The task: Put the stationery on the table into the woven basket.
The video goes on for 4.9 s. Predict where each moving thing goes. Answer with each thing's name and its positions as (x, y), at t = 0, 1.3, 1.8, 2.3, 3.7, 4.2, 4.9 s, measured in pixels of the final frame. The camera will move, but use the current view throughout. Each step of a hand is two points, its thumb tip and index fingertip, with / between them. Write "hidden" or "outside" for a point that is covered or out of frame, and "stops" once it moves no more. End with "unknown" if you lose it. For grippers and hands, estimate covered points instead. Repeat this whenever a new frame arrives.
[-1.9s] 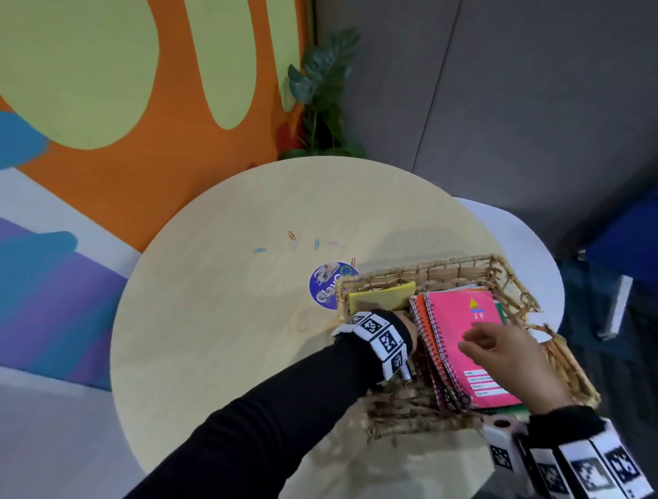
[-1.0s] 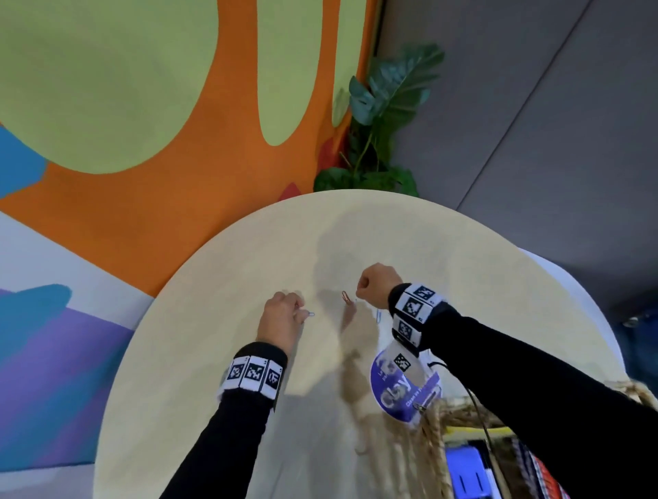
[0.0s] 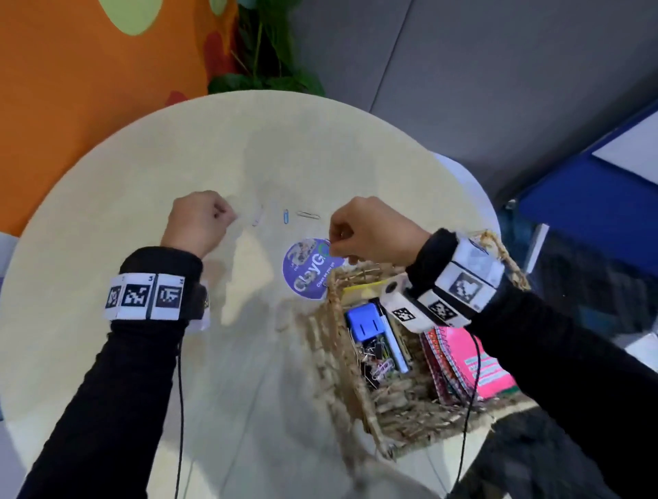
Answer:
left hand: (231, 212)/(229, 216) (418, 368)/(409, 370) (273, 225)/(274, 227) (267, 209)/(259, 217) (323, 283)/(328, 288) (403, 361)/(399, 367) (428, 299)/(412, 312)
right hand: (335, 249)/(336, 251) (481, 377)/(487, 384) (397, 203)/(391, 209) (308, 199)/(309, 201) (402, 358)/(399, 356) (437, 328)/(444, 339) (508, 343)/(509, 340)

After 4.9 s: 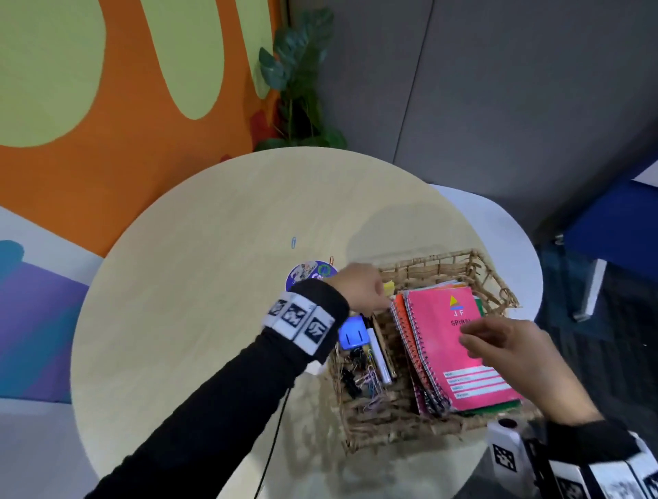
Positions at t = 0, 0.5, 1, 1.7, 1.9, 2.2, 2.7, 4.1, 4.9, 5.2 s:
blue paper clip: (293, 242) (293, 242) (296, 239) (284, 257) (276, 274) (282, 278) hidden hidden hidden hidden
left hand: (388, 300)/(375, 312) (286, 234)/(289, 240) (293, 237)/(289, 243) (279, 258)/(279, 261) (274, 274)/(279, 272) (278, 278)/(285, 279) (362, 360)/(364, 360) (323, 291)/(323, 287) (315, 291)/(317, 292) (296, 288)/(300, 285)
right hand: (459, 341)/(457, 337) (340, 204)/(335, 209) (324, 254)/(323, 258) (317, 254)/(319, 258) (331, 251)/(323, 255) (370, 347)/(366, 354) (387, 328)/(385, 326) (332, 220)/(326, 224) (329, 255)/(331, 259) (339, 246)/(338, 252)

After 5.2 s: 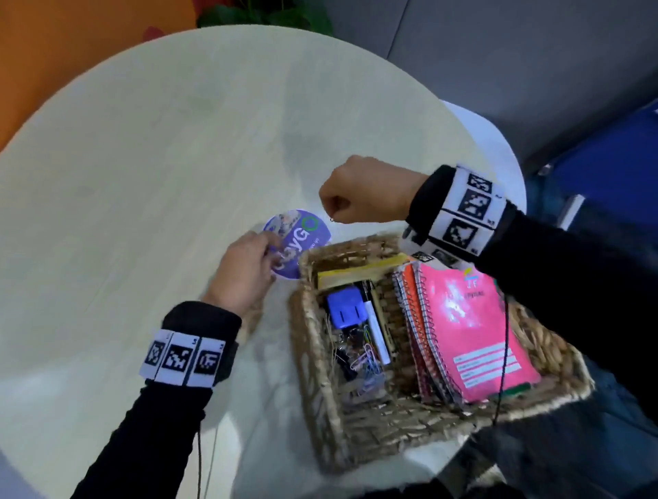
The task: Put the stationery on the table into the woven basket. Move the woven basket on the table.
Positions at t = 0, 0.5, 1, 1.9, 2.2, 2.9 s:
woven basket with stationery: (432, 345) (432, 345) (432, 345) (431, 331) (406, 308) (59, 182)
left hand: (275, 254)/(280, 248) (292, 333)/(292, 333) (375, 378)/(375, 394) (334, 364)/(319, 356) (262, 359)/(258, 371) outside
right hand: (338, 205)/(335, 212) (371, 357)/(370, 347) (476, 387)/(471, 373) (559, 376)/(559, 372) (570, 335)/(564, 332) (208, 97)/(210, 94)

